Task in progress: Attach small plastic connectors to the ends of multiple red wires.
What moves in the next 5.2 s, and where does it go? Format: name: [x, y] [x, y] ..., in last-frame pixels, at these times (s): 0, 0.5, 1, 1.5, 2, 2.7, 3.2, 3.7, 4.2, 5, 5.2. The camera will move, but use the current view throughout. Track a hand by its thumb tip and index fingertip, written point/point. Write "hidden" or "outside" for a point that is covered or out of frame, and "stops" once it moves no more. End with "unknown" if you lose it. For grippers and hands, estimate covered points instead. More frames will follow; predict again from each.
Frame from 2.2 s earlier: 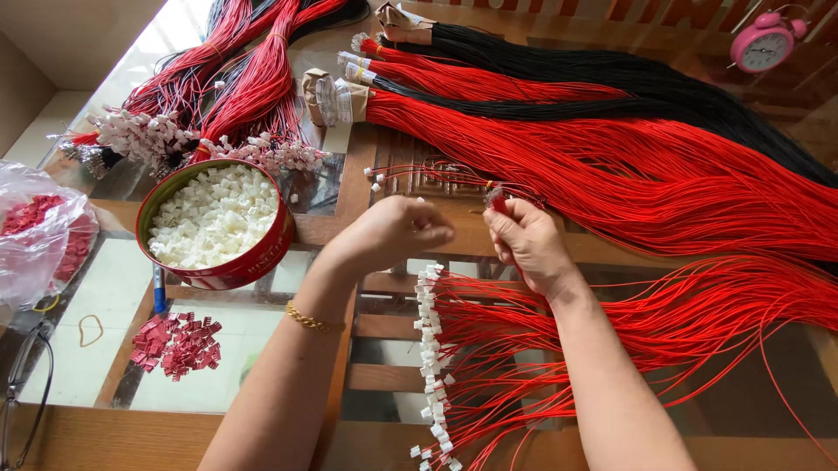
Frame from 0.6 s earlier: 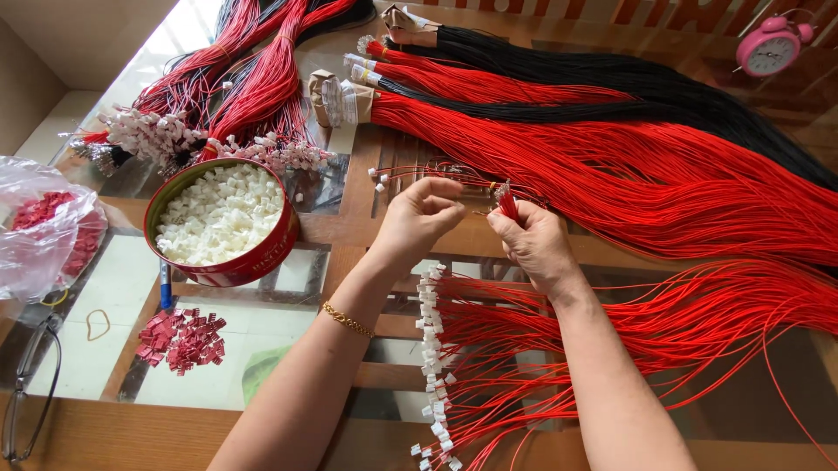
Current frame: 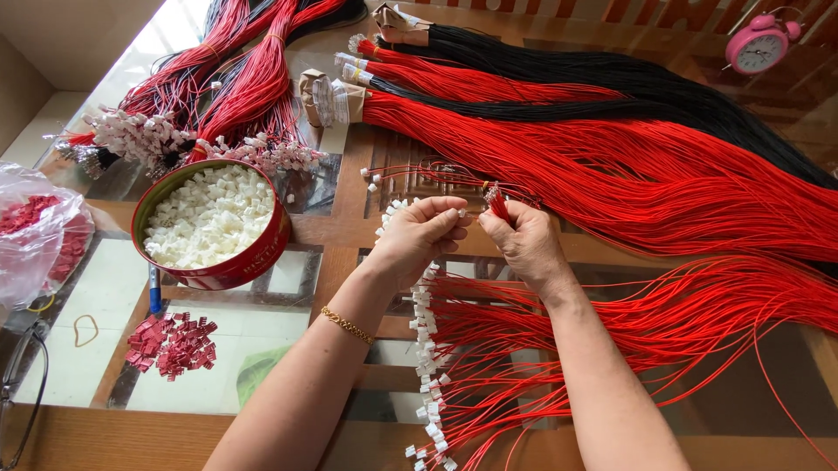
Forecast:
left hand: [453, 212]/[461, 201] [459, 215]/[462, 203] [460, 213]/[464, 204] [457, 225]/[462, 219] [415, 218]/[419, 195] [464, 222]/[468, 213] [463, 223]/[464, 217] [448, 207]/[452, 205] [452, 215]/[460, 200] [459, 221]/[466, 211] [460, 223]/[464, 212]
right hand: [482, 218]/[485, 228] [474, 223]/[484, 232] [474, 226]/[482, 232] [486, 198]/[481, 211] [485, 210]/[491, 210] [477, 210]/[482, 223] [470, 219]/[478, 225] [476, 216]/[481, 225] [475, 222]/[482, 222] [466, 235]/[470, 233] [471, 210]/[472, 228]

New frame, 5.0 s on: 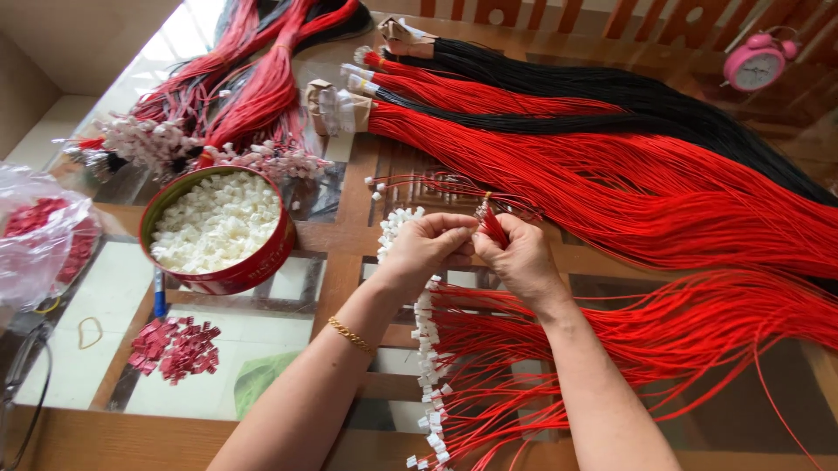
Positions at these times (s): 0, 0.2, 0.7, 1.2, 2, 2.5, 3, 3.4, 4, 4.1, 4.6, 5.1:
small bundle of red wires: [492, 226] [493, 217] [499, 212] [500, 212] [502, 220] [499, 222] [490, 228] [488, 229] [518, 204] [501, 210] [504, 217] [488, 224]
left hand: [464, 231]/[471, 220] [465, 232]/[469, 221] [409, 214]/[410, 194] [435, 214]/[426, 212] [461, 223]/[469, 216] [457, 220]/[467, 213] [461, 227]/[464, 225] [460, 229]/[462, 226] [418, 247]/[415, 248] [410, 206]/[412, 203] [437, 216]/[438, 207] [466, 226]/[470, 226]
right hand: [471, 244]/[475, 242] [477, 220]/[477, 238] [482, 219]/[486, 216] [483, 217]/[485, 219] [477, 235]/[483, 233] [476, 241]/[479, 236] [464, 243]/[471, 244] [463, 240]/[472, 247] [504, 200]/[502, 213] [487, 213]/[491, 220] [481, 224]/[487, 222] [469, 231]/[476, 233]

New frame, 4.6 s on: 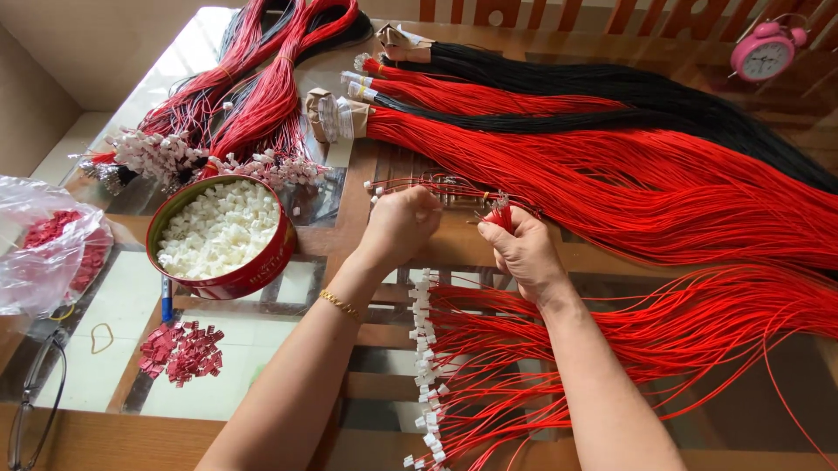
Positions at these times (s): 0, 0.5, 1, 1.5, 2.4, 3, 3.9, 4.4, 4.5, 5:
small bundle of red wires: [501, 217] [485, 225] [495, 219] [492, 220] [529, 198] [498, 210] [478, 228] [496, 221] stops
left hand: [435, 219]/[436, 210] [461, 228]/[467, 228] [453, 227]/[464, 219] [451, 225]/[462, 212] [420, 259]/[431, 260] [434, 242]/[424, 217] [462, 228]/[465, 226] [451, 228]/[456, 212] stops
right hand: [478, 225]/[484, 223] [466, 233]/[473, 234] [474, 225]/[477, 230] [473, 227]/[481, 241] [519, 197]/[504, 205] [488, 211]/[490, 218] [464, 238]/[472, 237] [475, 227]/[477, 236] [473, 232]/[476, 237] [473, 236]/[476, 238]

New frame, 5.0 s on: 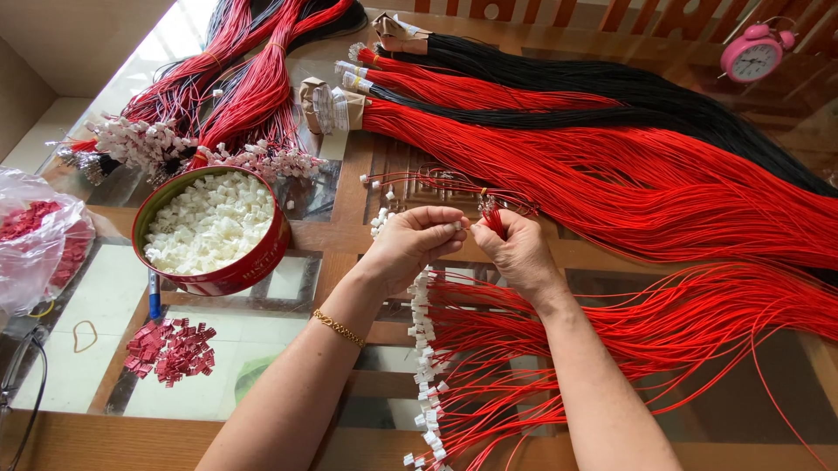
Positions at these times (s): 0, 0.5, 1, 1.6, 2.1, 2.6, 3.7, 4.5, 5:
left hand: [453, 225]/[458, 211] [450, 221]/[457, 212] [454, 222]/[460, 211] [449, 232]/[452, 225] [457, 224]/[456, 217] [463, 225]/[458, 229] [433, 227]/[435, 218] [453, 217]/[460, 212] [452, 221]/[461, 210]
right hand: [472, 232]/[476, 235] [474, 228]/[481, 243] [472, 230]/[480, 245] [469, 214]/[466, 238] [464, 231]/[470, 234] [464, 232]/[473, 236] [479, 218]/[483, 223] [478, 225]/[483, 225] [476, 229]/[482, 226]

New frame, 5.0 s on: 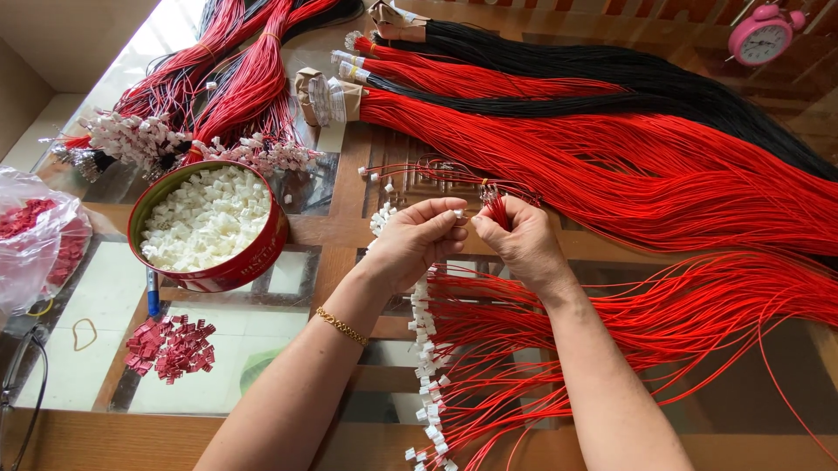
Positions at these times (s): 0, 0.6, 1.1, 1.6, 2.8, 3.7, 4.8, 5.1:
small white plastic connector: hidden hidden hidden [430, 206] hidden hidden [455, 216] [453, 217]
left hand: [450, 213]/[459, 202] [457, 218]/[464, 207] [395, 216]/[402, 204] [429, 211]/[426, 207] [451, 211]/[455, 198] [460, 213]/[468, 206] [400, 192]/[401, 190] [419, 224]/[415, 213]
right hand: [475, 221]/[481, 218] [469, 228]/[473, 228] [491, 197]/[485, 198] [480, 208]/[481, 212] [473, 212]/[480, 222] [467, 226]/[474, 231] [487, 203]/[493, 206] [483, 203]/[487, 208]

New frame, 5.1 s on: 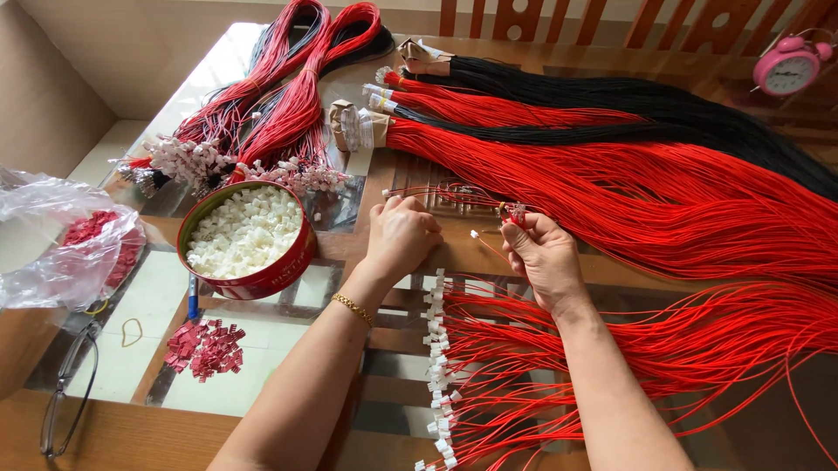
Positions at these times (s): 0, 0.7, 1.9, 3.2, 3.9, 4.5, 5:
small bundle of red wires: [516, 220] [512, 229] [516, 230] [506, 233] [518, 224] [507, 232] [506, 230]
small white plastic connector: hidden hidden [482, 229] hidden [467, 238] [467, 239] hidden
left hand: [442, 241]/[438, 230] [483, 232]/[485, 229] [472, 223]/[482, 219] [477, 229]/[481, 225] [422, 258]/[423, 235] [458, 227]/[463, 220] [470, 229]/[484, 221]
right hand: [503, 222]/[507, 227] [491, 236]/[497, 240] [490, 243]/[494, 240] [487, 246]/[490, 243] [502, 224]/[507, 222] [482, 235]/[489, 234] [486, 233]/[489, 240]

